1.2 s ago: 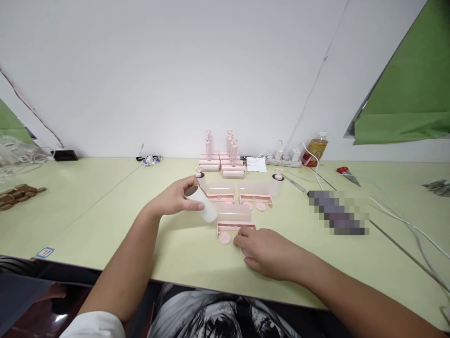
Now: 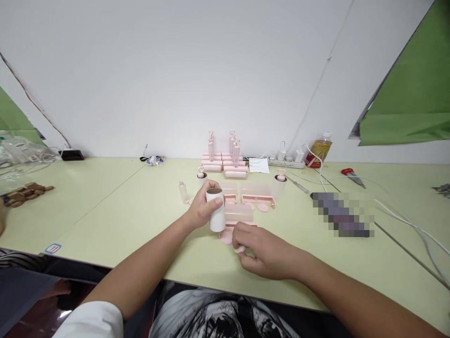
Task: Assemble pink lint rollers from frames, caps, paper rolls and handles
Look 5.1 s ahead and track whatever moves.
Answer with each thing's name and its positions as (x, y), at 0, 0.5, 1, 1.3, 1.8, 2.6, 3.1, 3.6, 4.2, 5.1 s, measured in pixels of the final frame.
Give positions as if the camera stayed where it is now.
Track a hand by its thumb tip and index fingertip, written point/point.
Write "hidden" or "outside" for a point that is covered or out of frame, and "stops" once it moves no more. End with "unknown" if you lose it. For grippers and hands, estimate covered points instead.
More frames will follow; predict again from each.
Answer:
white paper roll: (216, 210) (230, 228) (231, 231) (231, 229) (226, 221) (208, 200) (210, 200) (211, 199) (225, 197) (234, 207)
round pink roll cap: (240, 249) (248, 214) (241, 218) (240, 216) (234, 208) (201, 183) (203, 182) (204, 182) (206, 189) hidden
round pink roll cap: (227, 238) hidden hidden hidden hidden hidden (237, 248) (238, 252) (253, 206) (252, 202)
left hand: (223, 199)/(218, 193) (246, 239)/(242, 193) (248, 242)/(246, 192) (246, 239)/(244, 190) (243, 228)/(237, 184) (210, 182)/(209, 180) (209, 180)/(209, 181) (208, 179)/(209, 181) (217, 185)/(211, 186) (235, 214)/(238, 206)
right hand: (244, 256)/(238, 256) (251, 221)/(256, 222) (243, 226)/(248, 229) (242, 227)/(242, 221) (241, 235)/(243, 203) (235, 254)/(232, 250) (237, 250)/(235, 251) (239, 257)/(237, 254) (252, 214)/(257, 220) (254, 209)/(256, 212)

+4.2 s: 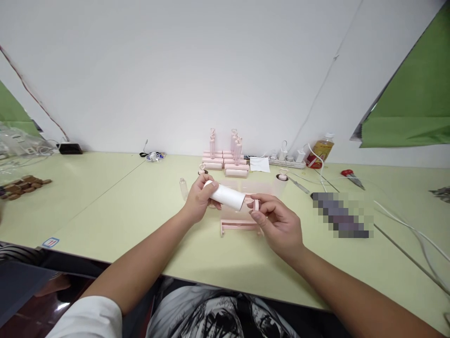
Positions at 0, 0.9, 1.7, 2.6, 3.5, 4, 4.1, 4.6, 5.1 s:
white paper roll: (226, 195) (235, 205) (233, 204) (226, 200) (241, 217) (234, 206) (234, 206) (233, 204) (237, 210)
round pink roll cap: (255, 205) (254, 201) (248, 196) (235, 189) (253, 206) (242, 192) (241, 192) (238, 188) (245, 194)
pink roller frame: (240, 225) (240, 225) (240, 225) (237, 238) (254, 223) (247, 212) (247, 212) (245, 209) (251, 212)
left hand: (219, 183)/(213, 184) (237, 212)/(240, 205) (236, 219)/(238, 182) (230, 219)/(234, 182) (242, 236)/(253, 199) (241, 224)/(236, 184) (241, 222)/(235, 183) (241, 218)/(229, 182) (243, 228)/(234, 188)
right hand: (254, 212)/(258, 219) (256, 207)/(258, 210) (240, 227)/(247, 185) (242, 238)/(237, 238) (250, 209)/(245, 197) (238, 222)/(250, 189) (238, 222)/(250, 190) (235, 222)/(236, 197) (229, 239)/(221, 234)

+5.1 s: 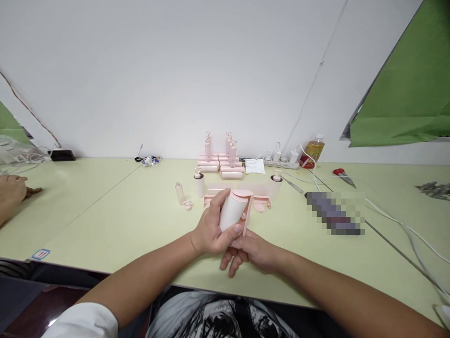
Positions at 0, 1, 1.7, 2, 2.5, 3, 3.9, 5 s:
pink roller frame: (246, 214) (249, 218) (240, 210) (240, 205) stops
left hand: (239, 230)/(228, 190) (244, 251)/(254, 206) (232, 233)/(242, 210) (236, 227)/(240, 204) (239, 225)/(239, 205) (243, 221)/(240, 205) (247, 233)/(233, 200) (247, 230)/(234, 199)
right hand: (226, 242)/(218, 237) (234, 245)/(233, 240) (238, 225)/(230, 229) (239, 208)/(227, 208) (238, 213)/(232, 204) (241, 212)/(235, 196) stops

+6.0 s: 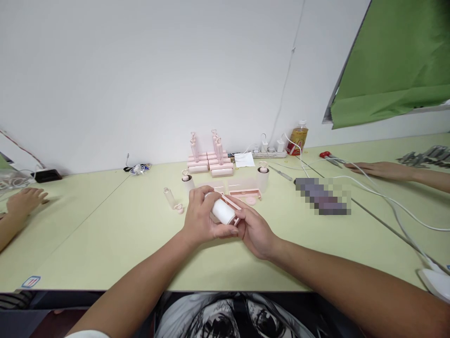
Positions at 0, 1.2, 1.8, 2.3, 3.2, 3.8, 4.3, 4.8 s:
white paper roll: (221, 209) (221, 209) (218, 206) (225, 203) (224, 238) (224, 237) (222, 230) (222, 230)
pink roller frame: (231, 204) (231, 204) (227, 201) (231, 194) (220, 227) (220, 228) (219, 222) (219, 222)
translucent pink handle: (169, 197) (169, 197) (169, 197) (170, 197) (171, 197) (175, 198) (203, 203) (201, 206)
pink handle cap with loop: (179, 207) (179, 207) (179, 207) (179, 207) (179, 207) (180, 207) (211, 205) (229, 218)
left hand: (240, 234)/(223, 197) (240, 231)/(222, 197) (233, 225)/(220, 188) (226, 219)/(209, 182) (179, 197)/(170, 196) (183, 209)/(175, 209) (214, 208)/(211, 207) (194, 184)/(207, 197)
right hand: (234, 210)/(224, 194) (234, 212)/(224, 194) (232, 217)/(225, 191) (238, 207)/(238, 185) (229, 224)/(223, 218) (232, 228)/(220, 221) (229, 223)/(221, 199) (228, 224)/(229, 224)

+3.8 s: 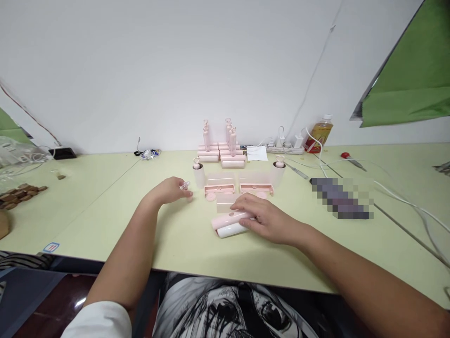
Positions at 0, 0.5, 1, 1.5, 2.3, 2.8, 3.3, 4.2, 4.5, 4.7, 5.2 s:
white paper roll: (234, 228) (233, 221) (233, 221) (233, 221) (233, 221) (233, 221) (233, 221) (233, 221) (231, 222) (230, 225) (241, 207)
translucent pink handle: (184, 186) (214, 193) (212, 195) (214, 190) (218, 194) (221, 196) (217, 197) (207, 189) (195, 185) (197, 186) (194, 184)
pink handle cap with loop: (190, 194) (225, 195) (243, 210) (241, 201) (242, 205) (240, 208) (240, 209) (234, 205) (211, 201) (212, 206) (206, 201)
left hand: (191, 197)/(184, 196) (227, 198)/(222, 197) (207, 172)/(219, 187) (206, 176)/(216, 184) (221, 184)/(218, 191) (222, 185)/(218, 194) (224, 187)/(217, 195) (209, 178)/(210, 188) (192, 167)/(198, 181) (194, 170)/(200, 183) (196, 172)/(196, 179)
right hand: (242, 220)/(230, 212) (240, 215)/(233, 190) (239, 216)/(239, 216) (238, 207)/(248, 219) (239, 209)/(247, 218) (239, 213)/(248, 221) (240, 215)/(247, 222) (238, 209)/(240, 214) (231, 235)/(223, 218) (234, 237)/(220, 217) (242, 220)/(231, 197)

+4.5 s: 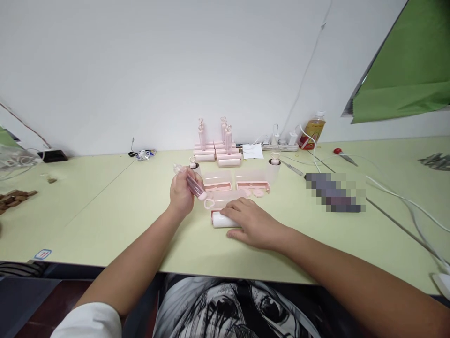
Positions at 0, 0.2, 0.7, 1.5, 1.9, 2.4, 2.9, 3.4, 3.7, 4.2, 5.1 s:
white paper roll: (228, 220) (227, 223) (237, 205) (258, 191) (255, 191) (253, 192) (251, 194) (250, 196) (250, 197) (250, 198) (206, 156)
pink roller frame: (225, 212) (224, 214) (229, 210) (247, 195) (244, 197) (242, 197) (241, 200) (240, 201) (240, 202) (241, 204) (204, 168)
translucent pink handle: (191, 184) (193, 185) (190, 184) (224, 196) (225, 201) (224, 202) (224, 204) (225, 206) (224, 206) (224, 208) (197, 190)
pink handle cap with loop: (207, 200) (209, 205) (203, 200) hidden hidden hidden hidden hidden hidden hidden (191, 210)
left hand: (187, 166)/(194, 180) (190, 169)/(196, 182) (192, 171)/(192, 178) (228, 204)/(230, 205) (230, 210)/(233, 208) (231, 209)/(235, 209) (232, 210)/(232, 215) (233, 212)/(233, 216) (233, 213)/(233, 217) (234, 214)/(229, 220) (205, 173)/(208, 177)
right hand: (229, 233)/(220, 216) (231, 235)/(217, 216) (239, 217)/(228, 195) (251, 192)/(247, 180) (249, 195)/(246, 179) (246, 200)/(244, 180) (243, 200)/(242, 193) (242, 201)/(242, 194) (242, 203)/(241, 194) (241, 203)/(241, 195) (238, 201)/(234, 192)

